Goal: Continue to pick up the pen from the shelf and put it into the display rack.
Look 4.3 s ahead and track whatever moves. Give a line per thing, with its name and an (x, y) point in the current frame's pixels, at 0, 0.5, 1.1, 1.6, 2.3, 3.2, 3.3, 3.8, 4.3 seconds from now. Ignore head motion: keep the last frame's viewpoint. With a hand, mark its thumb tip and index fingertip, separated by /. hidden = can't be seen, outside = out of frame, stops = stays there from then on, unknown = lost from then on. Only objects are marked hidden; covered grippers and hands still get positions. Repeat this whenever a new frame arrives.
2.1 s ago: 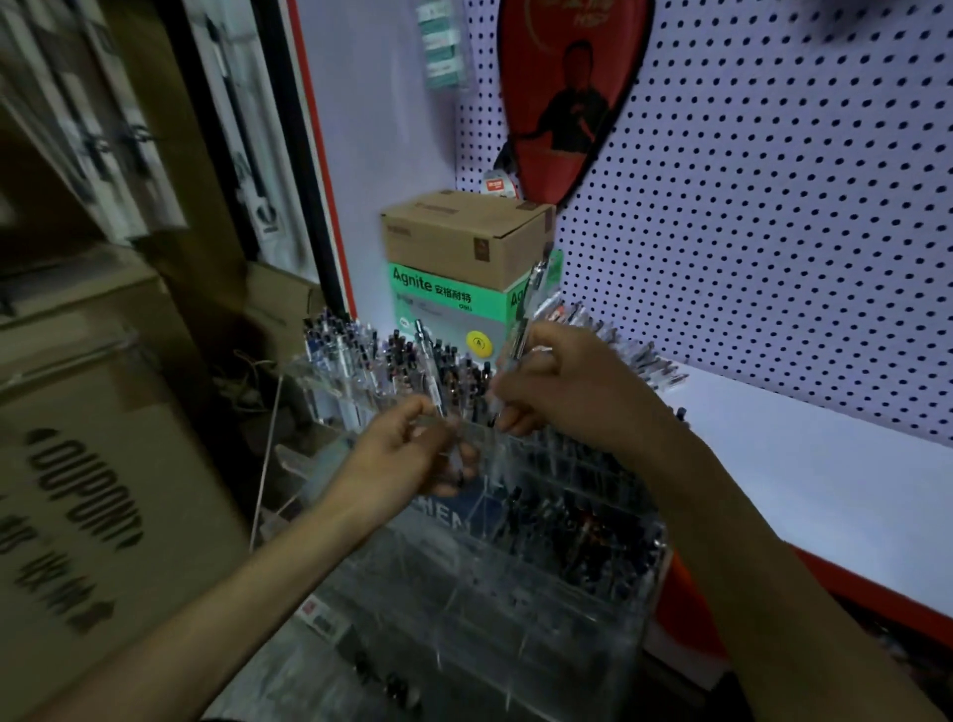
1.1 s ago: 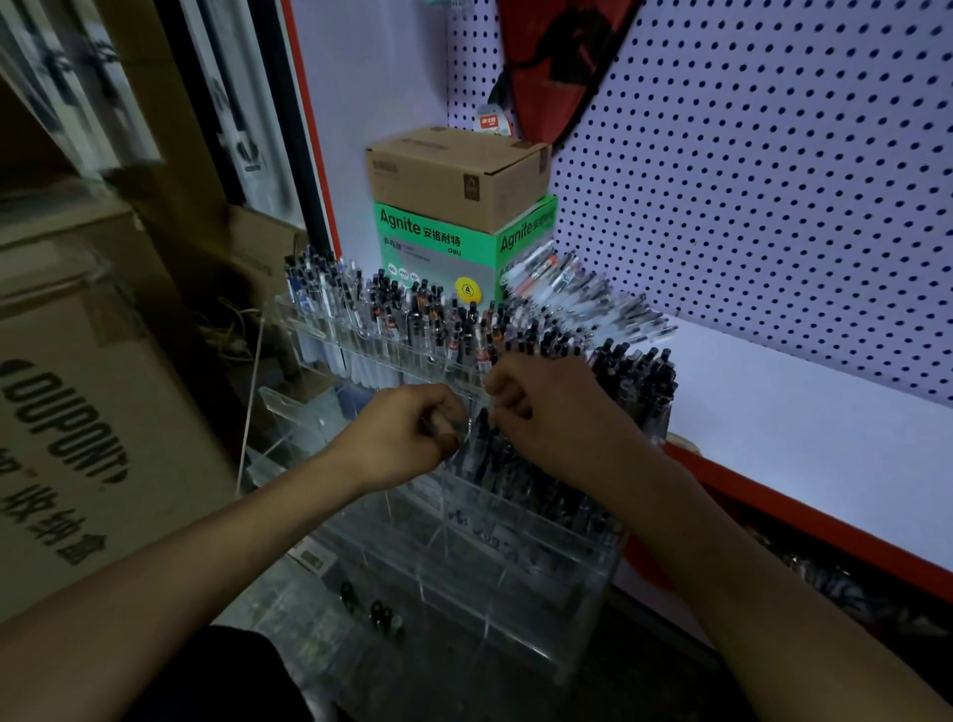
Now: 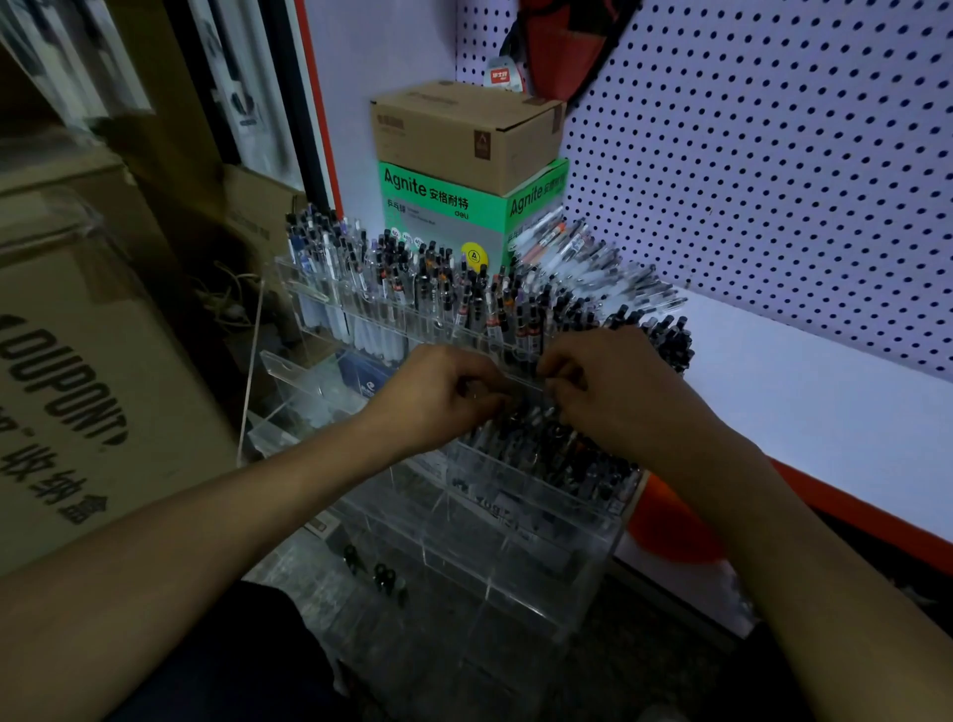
white pen: hidden hidden hidden hidden (565, 151) (539, 139) (524, 143) (485, 295) (408, 333)
clear pen: hidden hidden hidden hidden hidden (647, 179) (639, 185) (514, 250) (468, 299)
left hand: (505, 397)/(513, 391) (462, 398)/(485, 394) (555, 227)/(554, 224) (521, 244)/(545, 237) (564, 201)/(572, 175) (546, 119)/(544, 137) (510, 119)/(513, 130) (443, 339)/(446, 316) (424, 379)/(411, 361)
right hand: (555, 375)/(537, 371) (547, 378)/(532, 368) (656, 205)/(649, 208) (578, 274)/(594, 272) (582, 269)/(595, 267) (646, 209)/(646, 193) (624, 210)/(618, 205) (507, 312)/(504, 255) (472, 334)/(477, 346)

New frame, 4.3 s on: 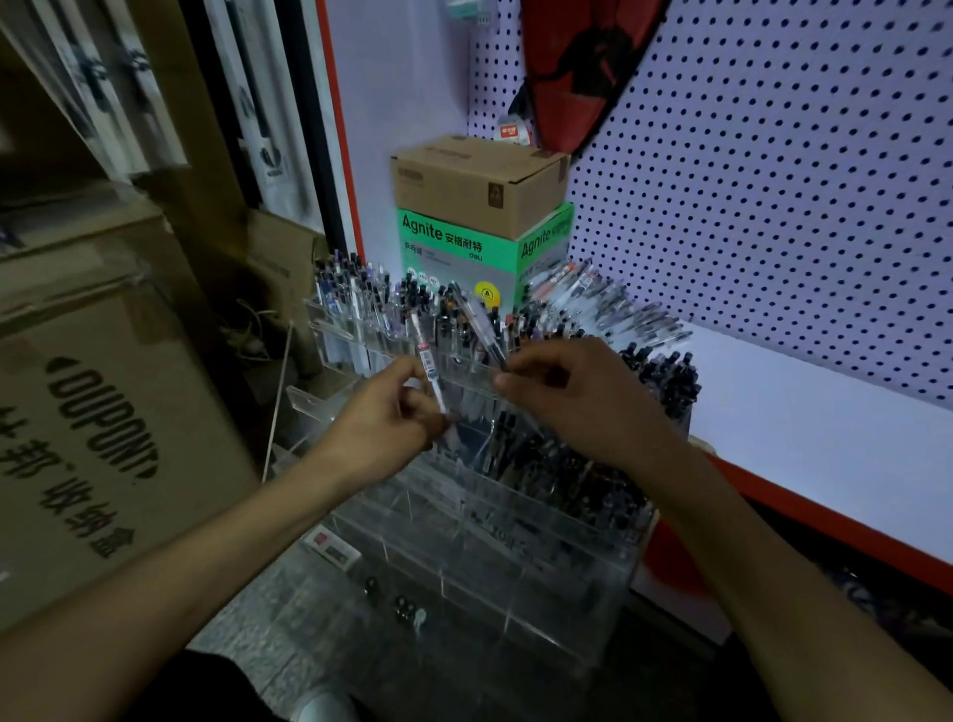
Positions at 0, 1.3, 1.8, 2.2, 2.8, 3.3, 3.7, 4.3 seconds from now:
white pen: (430, 369) (503, 427) hidden hidden hidden hidden hidden hidden
left hand: (445, 413)/(433, 396) (505, 417)/(502, 410) (476, 436)/(484, 437) (497, 467)/(511, 424) (502, 467)/(512, 423) (468, 435)/(498, 429) (562, 303)/(581, 298) (599, 283)/(590, 290)
right hand: (493, 372)/(496, 382) (518, 436)/(534, 456) (520, 445)/(539, 432) (522, 458)/(533, 435) (554, 451)/(537, 433) (574, 438)/(562, 420) (633, 310)/(630, 302) (660, 304)/(653, 307)

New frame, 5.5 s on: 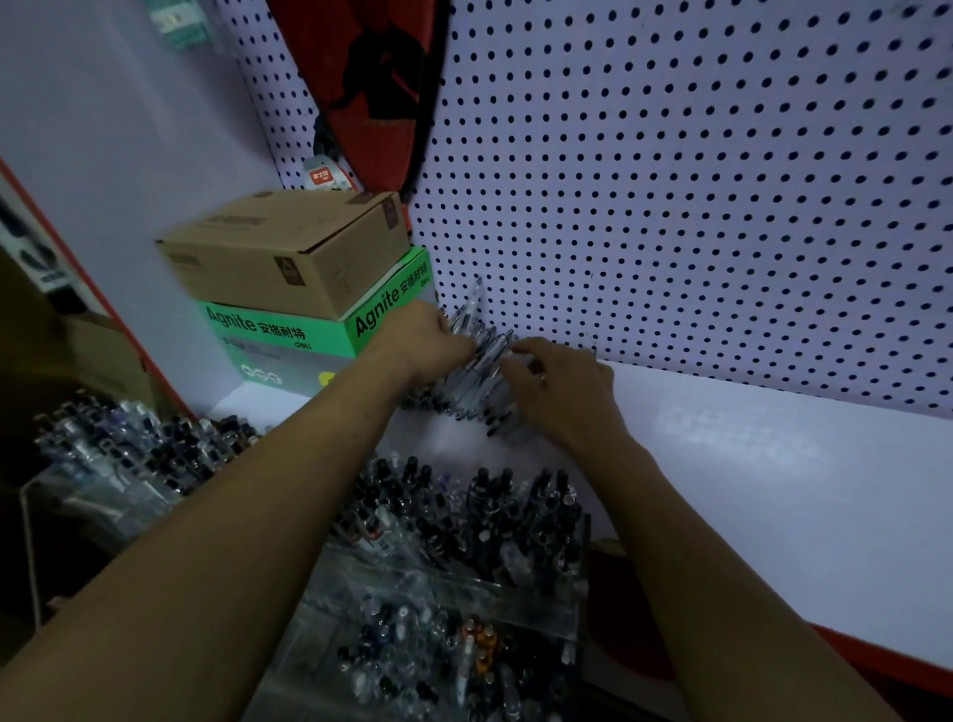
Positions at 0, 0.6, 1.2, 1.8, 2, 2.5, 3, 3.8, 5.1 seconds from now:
clear pen with gray grip: (472, 310) (433, 280) (252, 540) (304, 619) (308, 652) hidden hidden hidden hidden
clear pen with dark clip: hidden (521, 307) (343, 482) (317, 636) (324, 656) hidden hidden hidden hidden
left hand: (463, 344)/(450, 355) (439, 299)/(427, 308) (260, 542)/(241, 576) (297, 642)/(279, 657) (303, 655)/(281, 691) (261, 637)/(304, 616) (353, 409)/(367, 407) (526, 392)/(513, 391) (437, 297)/(449, 299)
right hand: (507, 354)/(506, 356) (535, 304)/(524, 311) (289, 515)/(308, 535) (333, 601)/(323, 587) (338, 603)/(324, 596) (366, 619)/(352, 604) (523, 374)/(510, 390) (595, 388)/(571, 377) (516, 296)/(515, 302)

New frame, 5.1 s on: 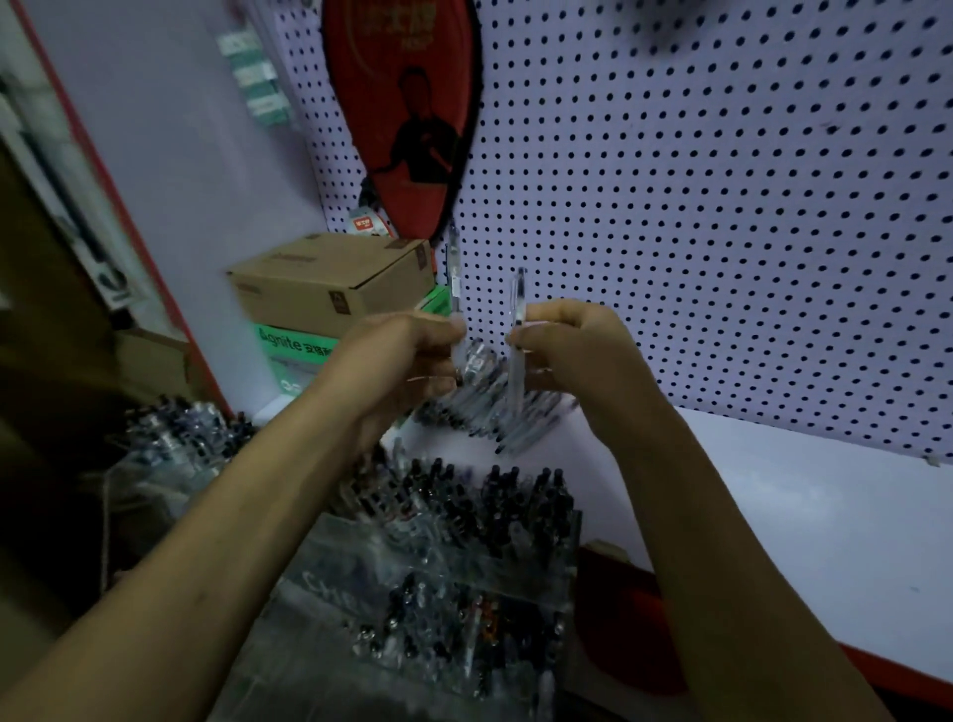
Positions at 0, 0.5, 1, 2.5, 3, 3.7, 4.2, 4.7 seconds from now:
clear pen with white label: (454, 295) (250, 508) (237, 583) hidden hidden hidden hidden hidden
clear pen with frosted grip: (517, 342) (343, 438) (288, 503) hidden hidden hidden hidden hidden
clear pen with black clicker: hidden hidden hidden hidden hidden (563, 427) (578, 417) (547, 341)
clear pen with gray grip: hidden hidden hidden hidden hidden (592, 426) (618, 402) (633, 366)
left hand: (456, 331)/(465, 333) (270, 530)/(252, 539) (265, 580)/(255, 591) (396, 399)/(404, 397) (533, 397)/(537, 405) (559, 440)/(534, 433) (591, 425)/(571, 430) (559, 312)/(573, 329)
right hand: (518, 332)/(517, 337) (328, 430)/(342, 376) (261, 524)/(278, 483) (503, 357)/(497, 358) (580, 400)/(577, 395) (625, 428)/(613, 421) (629, 391)/(617, 400) (654, 306)/(627, 310)

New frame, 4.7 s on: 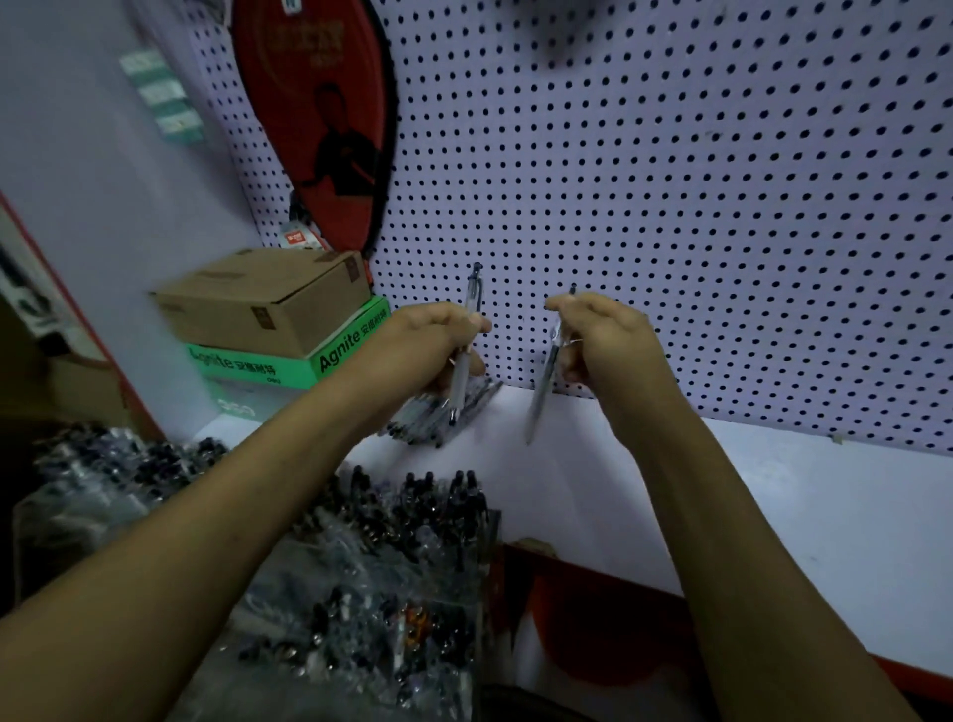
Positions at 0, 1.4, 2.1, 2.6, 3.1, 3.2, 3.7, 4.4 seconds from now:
left hand: (473, 316)/(490, 332) (145, 597)/(156, 590) (321, 402)/(323, 401) (428, 389)/(422, 394) (444, 407)/(427, 408) (441, 394)/(418, 395) (434, 386)/(430, 405) (429, 380)/(429, 398)
right hand: (564, 307)/(542, 311) (189, 522)/(182, 516) (400, 362)/(396, 365) (507, 418)/(496, 413) (491, 415)/(489, 391) (490, 414)/(481, 379) (490, 410)/(483, 394) (477, 412)/(483, 403)

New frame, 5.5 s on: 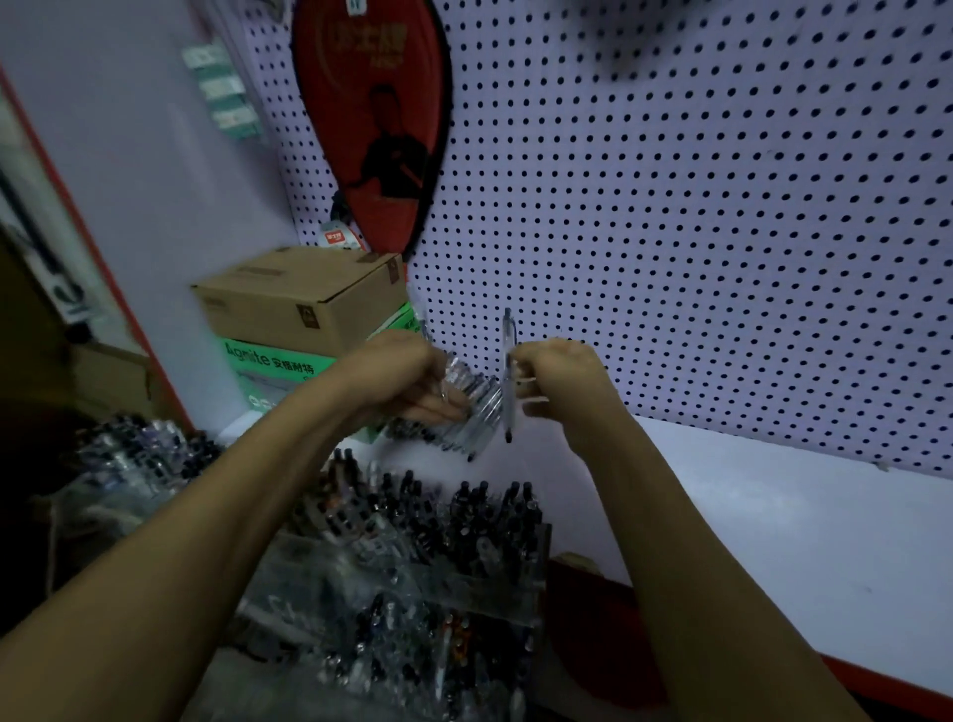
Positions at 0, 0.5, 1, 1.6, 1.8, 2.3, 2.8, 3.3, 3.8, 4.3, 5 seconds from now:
clear pen with lilac top: (429, 350) (371, 372) (390, 373) (358, 346) (294, 370) (178, 586) (232, 635) hidden hidden hidden hidden
clear pen with dark clip: (508, 375) (466, 418) (430, 456) (449, 342) (392, 343) (202, 534) (254, 630) hidden hidden hidden hidden
left hand: (439, 375)/(451, 383) (379, 424)/(373, 418) (391, 428)/(377, 421) (369, 362)/(377, 390) (299, 381)/(309, 383) (177, 593)/(170, 581) (206, 634)/(208, 644) (197, 636)/(227, 602) (382, 390)/(387, 385) (452, 403)/(441, 398) (443, 394)/(434, 397)
right hand: (514, 358)/(520, 373) (430, 471)/(448, 480) (432, 448)/(452, 464) (436, 345)/(435, 364) (386, 333)/(398, 336) (207, 545)/(217, 532) (270, 557)/(250, 559) (281, 537)/(255, 549) (481, 376)/(481, 379) (497, 429)/(480, 413) (496, 419)/(510, 429)

